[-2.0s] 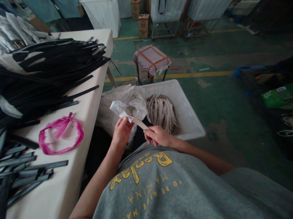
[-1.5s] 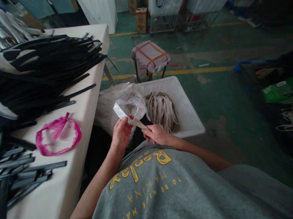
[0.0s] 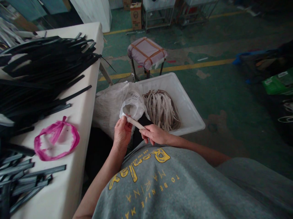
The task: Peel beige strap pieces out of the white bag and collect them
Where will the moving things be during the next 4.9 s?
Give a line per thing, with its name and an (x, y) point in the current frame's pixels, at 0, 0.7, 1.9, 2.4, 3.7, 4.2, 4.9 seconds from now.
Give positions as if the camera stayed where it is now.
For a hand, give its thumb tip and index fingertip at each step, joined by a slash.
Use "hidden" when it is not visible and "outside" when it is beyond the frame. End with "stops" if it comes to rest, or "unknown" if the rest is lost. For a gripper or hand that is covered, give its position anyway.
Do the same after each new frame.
beige strap: (137, 124) (150, 126) (163, 117) (159, 118) (158, 121) (158, 118) (161, 113)
translucent white sleeve: (125, 109) (132, 109) (152, 88) (155, 102) (152, 110) (149, 106) (154, 107)
left hand: (125, 116)/(126, 116) (138, 116)/(137, 118) (163, 108)/(157, 109) (155, 109)/(151, 110) (154, 120)/(150, 119) (154, 113)/(149, 112) (161, 119)/(157, 116)
right hand: (139, 130)/(144, 138) (156, 130)/(160, 135) (166, 124)/(168, 129) (162, 122)/(164, 126) (157, 127)/(160, 132) (159, 127)/(162, 131) (162, 119)/(162, 126)

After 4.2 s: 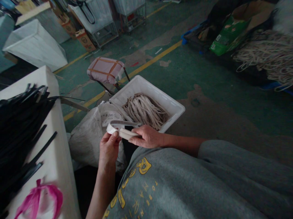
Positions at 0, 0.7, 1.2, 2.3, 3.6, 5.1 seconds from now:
beige strap: (126, 133) (128, 126) (135, 141) (138, 123) (122, 151) (114, 131)
translucent white sleeve: (112, 127) (118, 125) (124, 130) hidden (117, 156) hidden
left hand: (119, 132)/(117, 131) (128, 133)/(126, 131) (129, 138)/(129, 134) (100, 140)/(113, 144) (68, 160)/(86, 140) (122, 143)/(124, 148)
right hand: (130, 141)/(136, 142) (130, 132)/(134, 138) (132, 138)/(126, 137) (138, 132)/(140, 131) (117, 138)/(122, 137) (95, 134)/(109, 133)

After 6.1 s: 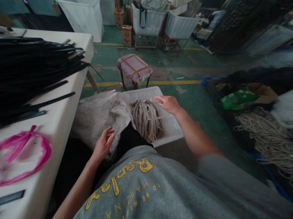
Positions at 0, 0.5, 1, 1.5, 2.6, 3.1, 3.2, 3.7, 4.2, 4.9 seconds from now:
beige strap: hidden (171, 123) (125, 118) hidden (134, 127) (117, 131) (117, 131) (125, 120) (122, 126) (105, 131)
translucent white sleeve: hidden hidden hidden hidden hidden (118, 143) (118, 145) (112, 136) (107, 138) (99, 138)
left hand: (114, 134)/(112, 129) (108, 153)/(116, 142) outside (106, 154)/(111, 159) (123, 143)/(123, 145) (119, 153)/(120, 155) (119, 154)/(119, 155) (109, 143)/(109, 144) (86, 135)/(87, 130) (102, 148)/(108, 150)
right hand: (156, 102)/(154, 98) (167, 103)/(162, 107) (118, 123)/(118, 127) (115, 128)/(117, 130) (128, 130)/(130, 133) (114, 136)/(118, 142) (113, 137)/(118, 143) (116, 129)/(118, 127) (112, 135)/(109, 140) (100, 136)/(103, 136)

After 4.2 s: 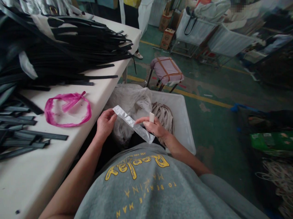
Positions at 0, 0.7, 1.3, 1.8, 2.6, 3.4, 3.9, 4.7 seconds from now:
beige strap: (152, 119) (133, 117) (149, 121) (144, 125) (185, 121) (186, 131) (184, 123) (176, 123)
translucent white sleeve: (133, 124) (127, 121) (126, 113) (134, 111) (185, 102) (188, 115) (190, 109) (182, 112)
left hand: (117, 114)/(118, 111) (130, 130)/(130, 134) (135, 116)/(132, 119) (142, 115)/(142, 119) (191, 111)/(184, 113) (191, 124)/(185, 125) (187, 124)/(182, 127) (183, 119)/(177, 120)
right hand: (141, 123)/(136, 126) (129, 120)/(130, 121) (142, 123)/(141, 133) (136, 127)/(138, 138) (185, 127)/(172, 132) (187, 135)/(176, 143) (181, 129)/(173, 134) (172, 128)/(166, 133)

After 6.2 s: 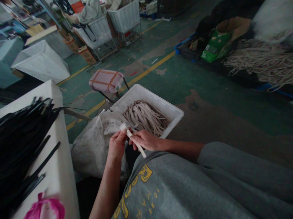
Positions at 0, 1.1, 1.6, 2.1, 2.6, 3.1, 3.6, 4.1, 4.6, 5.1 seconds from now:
beige strap: (136, 144) (134, 111) (129, 126) (126, 133) (124, 137) (129, 131) (140, 125) (141, 121) hidden hidden
translucent white sleeve: (124, 127) hidden (125, 139) (134, 156) (122, 168) (124, 170) (134, 153) hidden hidden hidden
left hand: (127, 130)/(128, 131) (126, 125)/(140, 128) (104, 115)/(105, 114) unknown
right hand: (129, 137)/(132, 146) (133, 122)/(131, 130) (147, 143)/(153, 146) (115, 139)/(122, 143) (115, 130)/(119, 129) (108, 130)/(115, 128) (126, 106)/(132, 106) (142, 101)/(140, 96) (123, 141)/(126, 138) (113, 145)/(118, 146)

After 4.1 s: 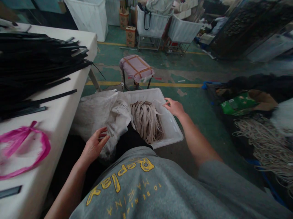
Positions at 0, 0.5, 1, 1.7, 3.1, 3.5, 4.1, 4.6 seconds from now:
pink plastic tie loop: (23, 151) (23, 151) (23, 151) (23, 151) (23, 151) (23, 151) (23, 151) (16, 150)
left hand: (110, 136)/(107, 129) (88, 155)/(97, 147) (82, 170)/(89, 174) (98, 148)/(98, 151) (98, 137)/(91, 131) unknown
right hand: (162, 105)/(163, 100) (123, 127)/(126, 126) (118, 125)/(121, 128) (111, 130)/(106, 140) (99, 119)/(103, 118) (105, 123)/(106, 124) (60, 123)/(52, 120) (33, 125)/(35, 125)

